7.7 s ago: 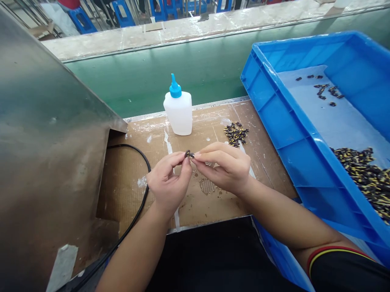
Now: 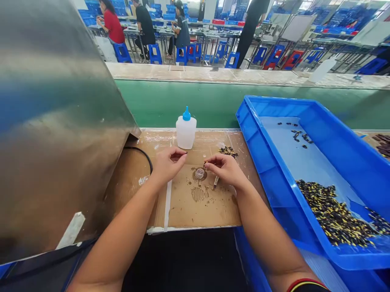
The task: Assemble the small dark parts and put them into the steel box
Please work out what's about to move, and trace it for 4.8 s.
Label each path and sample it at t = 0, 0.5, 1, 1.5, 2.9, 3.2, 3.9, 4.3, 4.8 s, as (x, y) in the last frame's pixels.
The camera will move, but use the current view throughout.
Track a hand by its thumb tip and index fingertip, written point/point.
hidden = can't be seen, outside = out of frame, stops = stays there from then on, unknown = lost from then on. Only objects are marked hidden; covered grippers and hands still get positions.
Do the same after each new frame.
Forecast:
small dark brown plastic piece: (185, 152) (185, 158) (184, 157) (185, 156) (187, 159) (189, 159) stops
small black and yellow part: (205, 163) (201, 168) (201, 168) (203, 167) (193, 163) stops
right hand: (205, 164)/(205, 163) (203, 168)/(201, 167) (203, 169)/(201, 168) (204, 167)/(204, 167) (195, 169)/(196, 166) stops

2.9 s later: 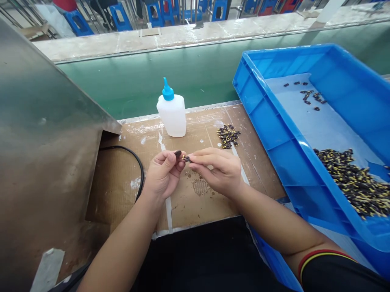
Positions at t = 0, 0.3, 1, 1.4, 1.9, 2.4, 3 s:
small dark brown plastic piece: (178, 154) (180, 154) (181, 155) (182, 155) (182, 155) (185, 155) (188, 151)
small black and yellow part: (186, 159) (186, 158) (186, 157) (186, 156) (186, 157) (188, 157) (193, 152)
left hand: (176, 154)/(177, 156) (178, 154)/(179, 157) (181, 154)/(179, 158) (180, 155)/(180, 157) (182, 155)/(181, 158) (184, 157)/(184, 159) (185, 159)/(187, 154)
right hand: (189, 166)/(190, 163) (189, 166)/(188, 163) (188, 164)/(187, 162) (189, 164)/(187, 162) (190, 164)/(187, 162) (190, 163)/(188, 161) (197, 155)/(194, 153)

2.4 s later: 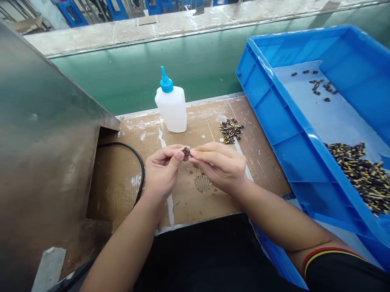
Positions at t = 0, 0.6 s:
right hand: (191, 159)/(189, 158) (198, 151)/(196, 149)

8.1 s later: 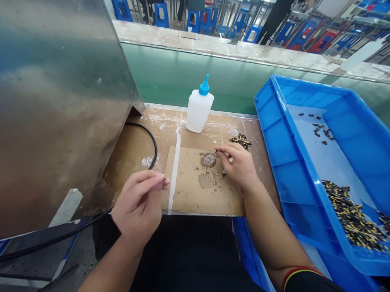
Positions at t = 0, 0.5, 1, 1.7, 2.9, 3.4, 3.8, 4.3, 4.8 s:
small dark brown plastic piece: (165, 178) (201, 131) (202, 140) (202, 141) (203, 140) (204, 140) stops
small black and yellow part: (216, 152) (223, 132) (213, 140) (211, 140) (210, 142) stops
left hand: (161, 182)/(163, 178) (205, 133)/(201, 127) (205, 140)/(201, 141) (204, 142)/(204, 139) (206, 142)/(199, 142) (208, 143)/(200, 143) (208, 144)/(200, 144) (208, 144)/(201, 143) (209, 146)/(204, 144)
right hand: (220, 152)/(214, 150) (227, 134)/(224, 131) (216, 143)/(214, 138) (214, 143)/(212, 138) (214, 146)/(211, 141) stops

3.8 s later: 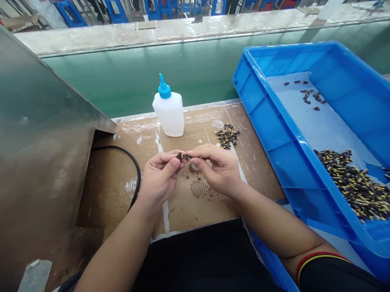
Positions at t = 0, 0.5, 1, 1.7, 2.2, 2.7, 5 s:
left hand: (183, 160)/(177, 160) (183, 160)/(177, 159) (185, 161)/(180, 160) (184, 161)/(184, 157) (184, 159)/(186, 155) (181, 161)/(182, 158) unknown
right hand: (191, 160)/(184, 156) (190, 161)/(183, 157) (192, 161)/(185, 159) (192, 158)/(187, 158) (192, 160)/(189, 164) (187, 165)/(184, 169) unknown

